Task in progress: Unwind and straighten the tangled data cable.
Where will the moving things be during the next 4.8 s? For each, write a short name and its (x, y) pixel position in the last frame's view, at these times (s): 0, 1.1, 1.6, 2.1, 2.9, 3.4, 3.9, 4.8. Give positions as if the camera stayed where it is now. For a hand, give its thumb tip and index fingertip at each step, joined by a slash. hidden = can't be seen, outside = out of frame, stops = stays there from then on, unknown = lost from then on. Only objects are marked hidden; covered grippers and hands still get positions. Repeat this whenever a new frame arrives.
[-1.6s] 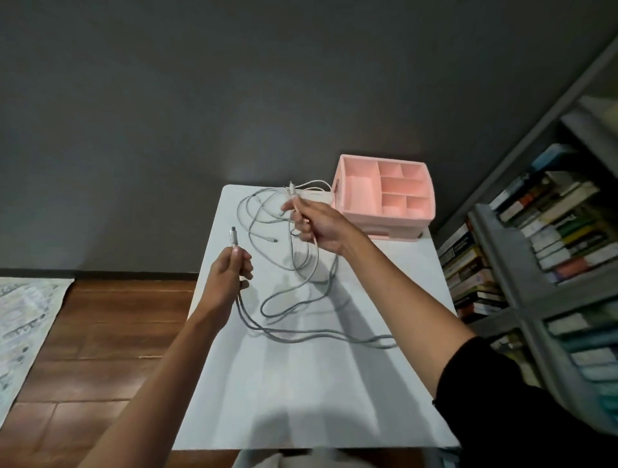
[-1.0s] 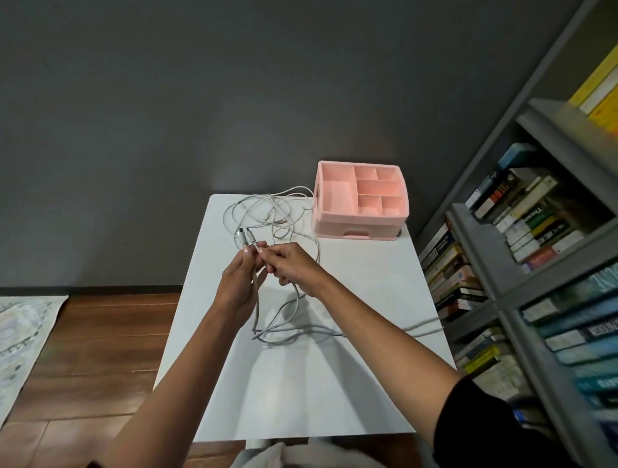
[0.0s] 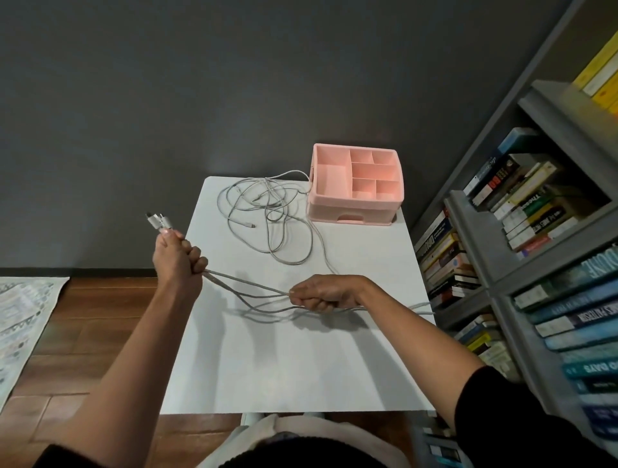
bundle of gray data cables: (261, 304) (268, 320) (270, 319) (273, 322) (272, 324) (271, 328) (275, 332) (303, 307)
gray data cable: (304, 295) (320, 294) (318, 290) (330, 300) (343, 304) (348, 303) (348, 298) (363, 257)
left hand: (168, 232)/(179, 239) (264, 248)/(265, 255) (265, 274)/(252, 287) (238, 282)/(228, 295) (224, 287)/(214, 299) (228, 296)/(219, 309) (241, 289)/(235, 295) (265, 255)/(261, 264)
right hand: (288, 292)/(301, 302) (288, 295)/(295, 302) (304, 286)/(311, 297) (327, 299)/(334, 305) (346, 305)/(353, 314) (353, 304)/(356, 311) (352, 298)/(352, 305) (369, 258)/(369, 269)

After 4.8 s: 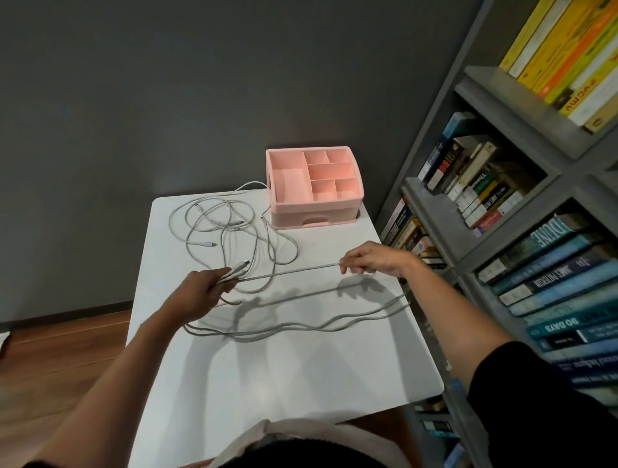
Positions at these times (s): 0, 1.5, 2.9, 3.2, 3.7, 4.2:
bundle of gray data cables: (280, 327) (312, 322) (256, 339) (233, 347) (211, 336) (204, 333)
gray data cable: (333, 264) (338, 280) (285, 321) hidden hidden hidden
gray data cable: (210, 227) (210, 227) (210, 227) (210, 227) (210, 227) (195, 233)
left hand: (231, 279)/(228, 291) (273, 283)/(279, 290) (165, 305)/(161, 323) (167, 291)/(149, 319) (156, 279)/(153, 300) (156, 281)/(154, 301)
right hand: (339, 263)/(341, 274) (340, 261)/(332, 265) (342, 296)/(333, 296) (271, 266)/(262, 271) (207, 243)/(200, 244) (196, 238)/(186, 232)

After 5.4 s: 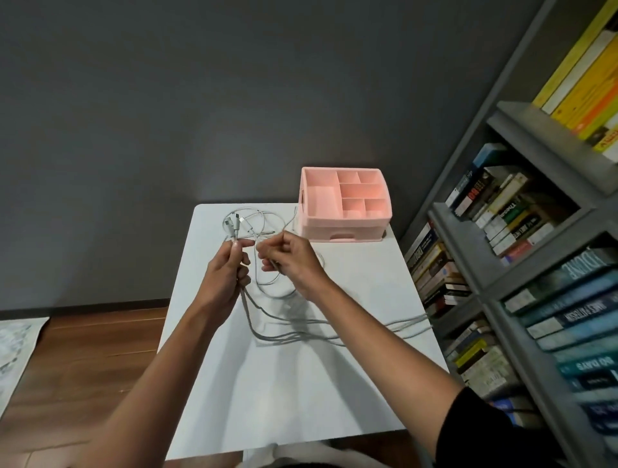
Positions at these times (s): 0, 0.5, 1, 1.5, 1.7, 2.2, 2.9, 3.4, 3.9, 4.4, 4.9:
bundle of gray data cables: (290, 331) (291, 340) (277, 349) (276, 357) (274, 359) (279, 342) (292, 349) (290, 348) (295, 352) stops
gray data cable: (270, 268) (272, 285) (271, 314) (302, 333) (320, 331) (339, 335) (332, 313) (341, 320) (347, 310) (358, 309) (357, 299)
left hand: (239, 240)/(255, 243) (240, 253)/(249, 264) (197, 267)/(206, 277) (172, 291)/(181, 296) (168, 292)/(177, 297) (189, 263)/(200, 273) (295, 311)/(286, 327) (257, 309)/(247, 322) (258, 311)/(247, 324) (245, 311)/(236, 324) (242, 311)/(235, 325)
right hand: (257, 250)/(263, 248) (256, 276)/(264, 286) (261, 314)/(272, 329) (302, 334)/(312, 344) (323, 332)/(332, 342) (332, 338)/(342, 347) (302, 309)/(309, 323) (346, 316)/(354, 327) (354, 312)/(353, 313) (371, 320)/(369, 312) (378, 305)/(373, 298)

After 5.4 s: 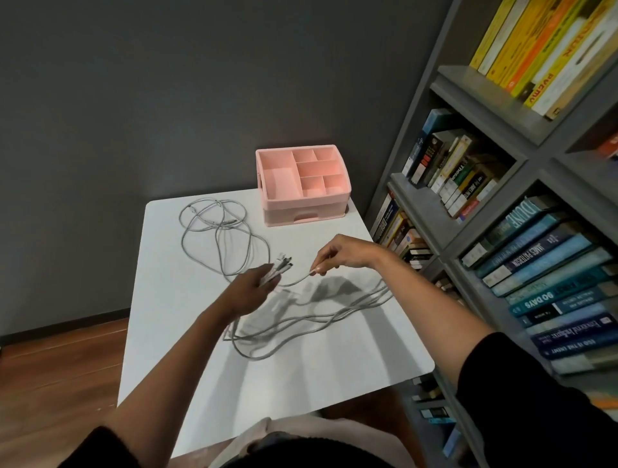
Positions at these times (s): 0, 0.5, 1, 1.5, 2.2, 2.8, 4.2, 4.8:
bundle of gray data cables: (295, 326) (300, 321) (297, 316) (311, 313) (313, 309) (274, 312) (223, 315) (218, 302)
gray data cable: (315, 271) (334, 256) (345, 249) (349, 252) (323, 268) (306, 302) hidden hidden
left hand: (279, 275)/(278, 284) (270, 268)/(262, 280) (246, 269)/(233, 283) (265, 285)/(255, 299) (288, 260)/(290, 269) (202, 275)/(213, 287) (151, 258)/(145, 285) (163, 256)/(161, 276)
right hand: (317, 272)/(311, 272) (340, 255)/(338, 263) (376, 240)/(380, 249) (407, 237)/(402, 245) (324, 264)/(319, 270) (364, 283)/(355, 287) (228, 240)/(234, 246) (226, 228)/(228, 222)

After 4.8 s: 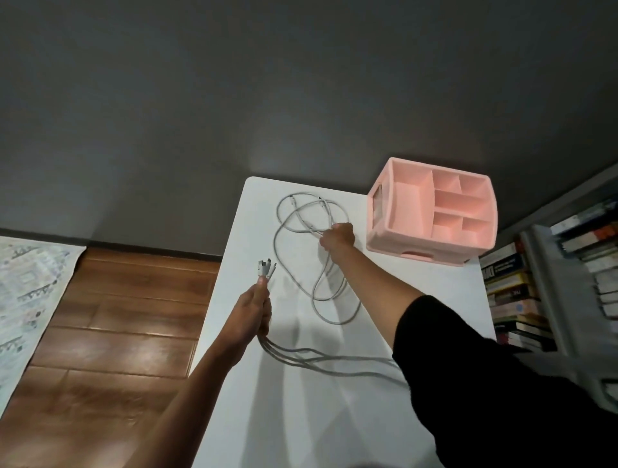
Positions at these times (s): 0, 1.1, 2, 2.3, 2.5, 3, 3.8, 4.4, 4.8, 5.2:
bundle of gray data cables: (314, 361) (321, 369) (321, 366) (345, 375) (355, 381) (368, 381) (376, 392) (380, 398) (376, 403) (356, 406)
gray data cable: (328, 256) (334, 279) (335, 263) (376, 259) (389, 275) (361, 318) (363, 323) (381, 339) (361, 352) (379, 369)
left hand: (265, 276)/(259, 303) (260, 284)/(265, 303) (263, 278)/(279, 307) (292, 276)/(298, 292) (312, 277)/(321, 290) (324, 286)/(321, 290) (351, 287)/(358, 297) (346, 286)/(362, 304) (308, 278)/(319, 304) (285, 293)/(295, 318)
right hand: (324, 238)/(327, 229) (347, 284)/(332, 270) (332, 239)/(315, 232) (391, 238)/(382, 235) (393, 261)/(388, 258) (379, 333)/(364, 334) (364, 294)/(366, 289) (347, 299)/(358, 312) (344, 346)/(345, 375) (366, 373)/(381, 396)

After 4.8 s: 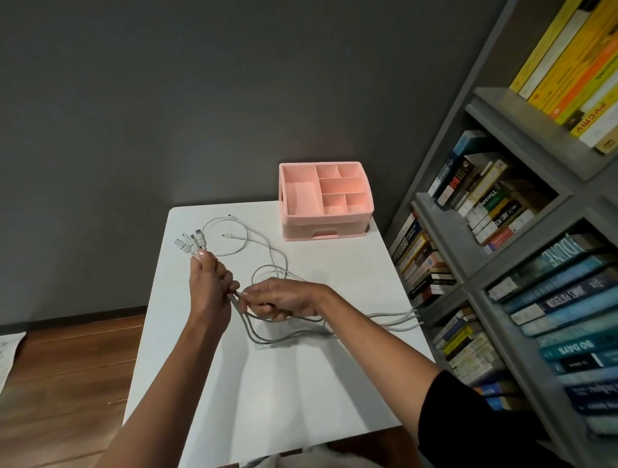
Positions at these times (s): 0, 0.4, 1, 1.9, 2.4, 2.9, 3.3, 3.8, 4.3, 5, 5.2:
bundle of gray data cables: (280, 333) (267, 343) (265, 338) (286, 347) (282, 353) (289, 349) (292, 348) (302, 344) (297, 326) (301, 336) (297, 339)
gray data cable: (266, 301) (286, 314) (338, 328) (315, 304) (342, 317) (354, 306) (355, 306) (324, 265) (334, 261) (341, 266) (336, 274)
left hand: (203, 249)/(212, 264) (188, 267)/(197, 281) (152, 284)/(164, 292) (284, 307)/(285, 328) (240, 324)/(224, 341) (230, 323)/(215, 341) (228, 329)/(223, 345) (278, 272)/(292, 278) (244, 283)/(244, 291) (214, 302)/(215, 313) (209, 309)/(210, 321)
right hand: (241, 292)/(243, 312) (272, 316)/(283, 326) (335, 329)/(344, 339) (288, 305)/(298, 319) (342, 314)/(351, 324) (359, 303)/(367, 315) (357, 303)/(364, 314) (307, 269)/(319, 280) (332, 258)/(344, 270) (380, 251)/(380, 264) (411, 251)/(410, 263)

